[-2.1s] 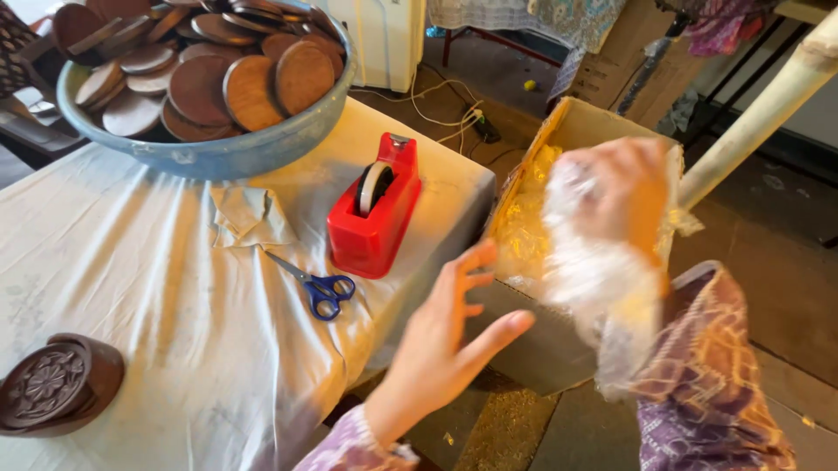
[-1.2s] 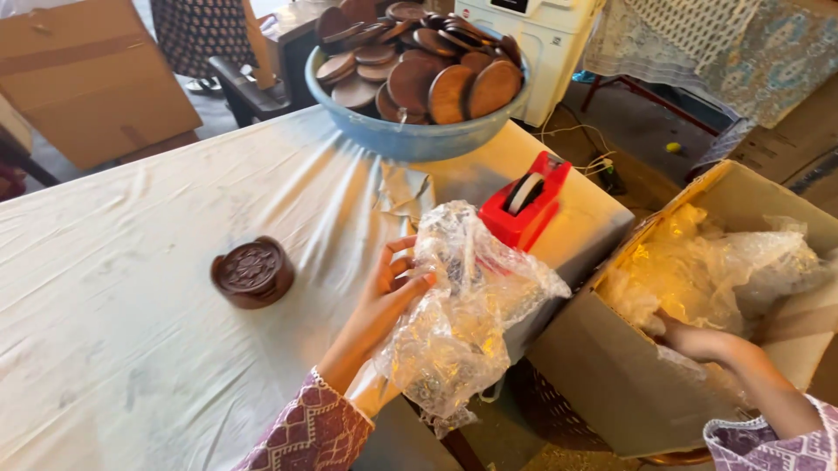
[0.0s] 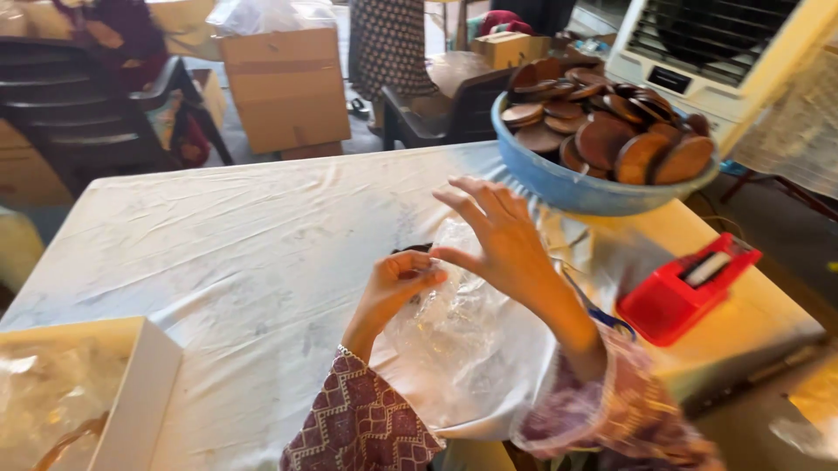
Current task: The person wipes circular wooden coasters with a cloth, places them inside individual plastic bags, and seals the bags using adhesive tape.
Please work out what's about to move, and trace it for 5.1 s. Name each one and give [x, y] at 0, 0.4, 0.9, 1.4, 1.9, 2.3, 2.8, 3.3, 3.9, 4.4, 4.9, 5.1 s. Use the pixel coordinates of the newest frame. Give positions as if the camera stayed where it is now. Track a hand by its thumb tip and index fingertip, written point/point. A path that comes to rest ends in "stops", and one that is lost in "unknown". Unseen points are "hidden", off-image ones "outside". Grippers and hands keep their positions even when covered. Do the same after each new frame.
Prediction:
clear plastic bag: [456, 314] [454, 313] [450, 295] [464, 293] [463, 286] [472, 291] [457, 314] [449, 328] [450, 312] [419, 238] [450, 256] [442, 254]
left hand: [437, 275]/[437, 265] [437, 271]/[439, 260] [415, 262]/[414, 253] [424, 257]/[417, 250] [421, 258]/[415, 251] [433, 260]/[427, 249] [439, 277]/[426, 243] [438, 279]/[425, 248] [434, 271]/[418, 258] [371, 233]/[349, 232] [429, 257]/[441, 238] [405, 247]/[399, 218]
right hand: [433, 250]/[438, 190] [465, 260]/[458, 241] [527, 255]/[542, 235] outside outside outside [466, 232]/[454, 227] [460, 272]/[452, 274] [448, 256]/[452, 247] [456, 249]/[459, 245] [444, 266]/[446, 229] [461, 257]/[453, 232]

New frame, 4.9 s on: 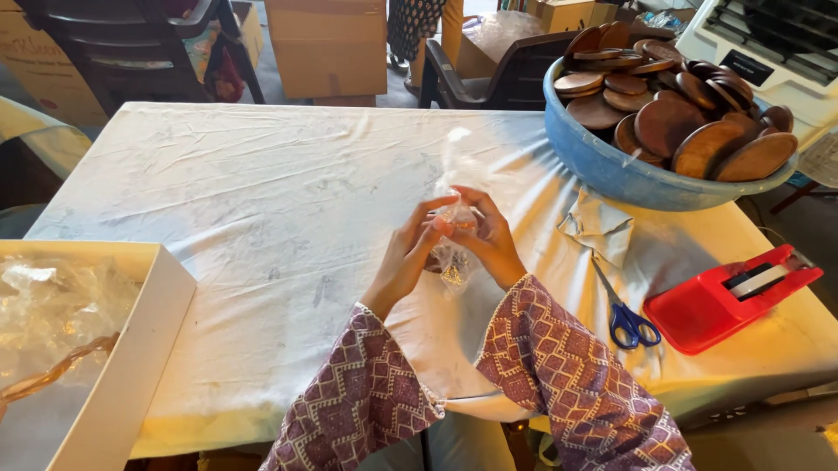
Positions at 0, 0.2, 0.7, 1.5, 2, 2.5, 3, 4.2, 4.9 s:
clear plastic bag: [458, 216] [449, 215] [470, 242] [453, 259] [445, 266] [446, 265] [446, 261] [455, 263] [451, 258]
left hand: [436, 215]/[450, 196] [410, 203]/[406, 171] [442, 220]/[433, 223] [432, 207]/[426, 210] [432, 210]/[425, 213] [424, 204]/[429, 205] [429, 211]/[430, 211] [442, 215]/[432, 199] [441, 222]/[436, 221]
right hand: [451, 227]/[456, 187] [470, 219]/[463, 191] [506, 199]/[492, 193] [454, 226]/[455, 212] [445, 235]/[444, 228] [446, 238]/[441, 228] [452, 226]/[453, 211] [452, 222]/[449, 222] [457, 218]/[451, 215]

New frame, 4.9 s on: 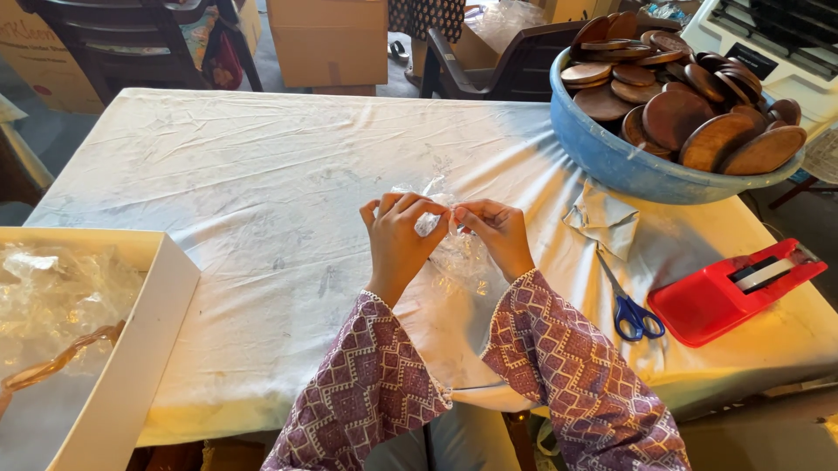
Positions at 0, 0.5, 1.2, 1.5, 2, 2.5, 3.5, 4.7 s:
clear plastic bag: [456, 251] [463, 243] [478, 249] [466, 252] [468, 252] [469, 260] [457, 269] [451, 301]
left hand: [447, 215]/[442, 214] [445, 214]/[437, 214] [463, 233]/[454, 235] [454, 225]/[438, 226] [444, 218]/[447, 207] [459, 225]/[437, 233] [452, 220]/[450, 211] [431, 202]/[430, 203]
right hand: [462, 211]/[456, 208] [483, 199]/[478, 198] [494, 192]/[495, 195] [494, 194]/[490, 195] [505, 192]/[502, 196] [479, 205]/[475, 202] [468, 219]/[464, 211] [622, 151]/[627, 150]

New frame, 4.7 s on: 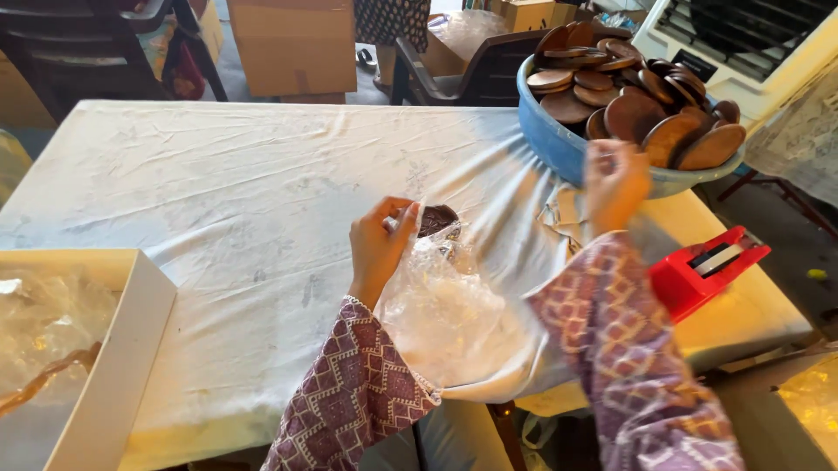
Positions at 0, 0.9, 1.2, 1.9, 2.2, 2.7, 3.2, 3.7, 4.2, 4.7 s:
clear plastic bag: [439, 301] [435, 299] [438, 298] [439, 300] [447, 287] [469, 266] [448, 241] [426, 256] [427, 257] [427, 250]
left hand: [413, 205]/[412, 206] [419, 209]/[418, 208] [420, 208]/[418, 207] [421, 208]/[421, 210] [408, 205]/[422, 203] [431, 244]/[426, 194] [378, 201]/[363, 187] [388, 193]/[368, 181] [376, 186]/[356, 176] [377, 193]/[353, 176]
right hand: [591, 147]/[595, 146] [645, 151]/[644, 150] [635, 156]/[636, 162] [628, 178]/[625, 158] [467, 197]/[462, 155] [487, 177]/[485, 179] [498, 174]/[504, 185] [436, 209]/[432, 183] [440, 220]/[443, 223] [435, 216]/[436, 209]

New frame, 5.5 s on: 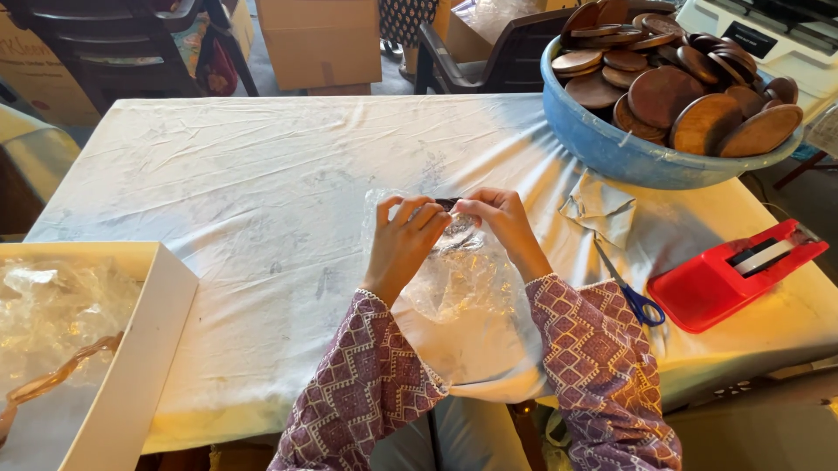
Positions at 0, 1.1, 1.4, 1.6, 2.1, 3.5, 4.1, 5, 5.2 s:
clear plastic bag: [452, 259] [452, 250] [450, 247] [451, 249] [455, 284] [463, 300] stops
strip of clear tape: hidden hidden hidden hidden hidden hidden hidden [651, 135] [633, 141]
left hand: [444, 226]/[447, 216] [430, 206]/[430, 197] [404, 193]/[407, 191] [397, 192]/[399, 189] [415, 200]/[416, 195] [428, 206]/[419, 178] [458, 228]/[444, 180] [464, 235]/[439, 181] [461, 236]/[438, 183]
right hand: [462, 203]/[459, 209] [469, 188]/[468, 196] [473, 184]/[473, 195] [475, 182]/[474, 193] [460, 194]/[452, 170] [444, 231]/[446, 221] [452, 213]/[451, 208] [663, 136]/[670, 131] [644, 135]/[670, 129]

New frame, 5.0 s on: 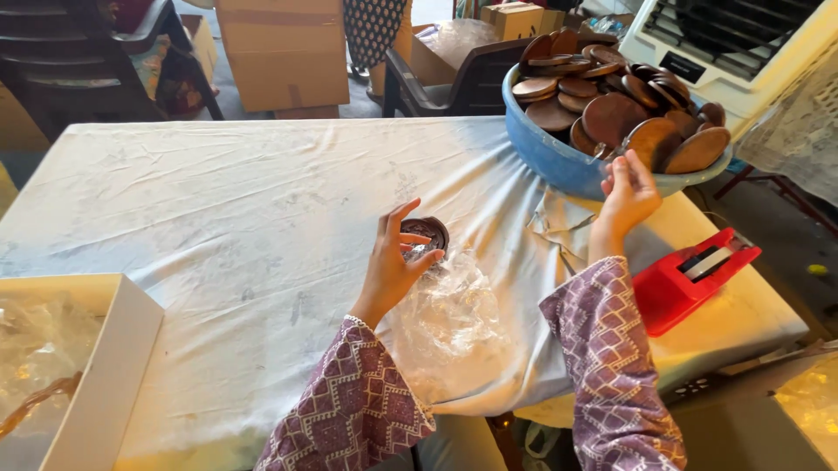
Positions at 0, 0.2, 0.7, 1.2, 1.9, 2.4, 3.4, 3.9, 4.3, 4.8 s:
clear plastic bag: [445, 317] [442, 318] [446, 313] [439, 317] [439, 304] [463, 210] [392, 224] stops
strip of clear tape: [610, 157] [595, 162] [595, 157] [590, 172] stops
left hand: [442, 253]/[417, 201] [440, 253]/[417, 203] [437, 245]/[415, 199] [414, 226]/[405, 204] [405, 226]/[400, 214] [399, 221]/[404, 213] [370, 206]/[384, 203] [408, 225]/[402, 223] [396, 218]/[396, 224] [369, 208]/[376, 216]
right hand: [620, 158]/[626, 153] [603, 156]/[626, 151] [593, 164]/[606, 169] [457, 288]/[445, 277] [454, 274]/[439, 250] [510, 175]/[517, 174] [416, 235]/[418, 224] [424, 230]/[426, 222] [392, 261]/[418, 235] [414, 240]/[419, 239]

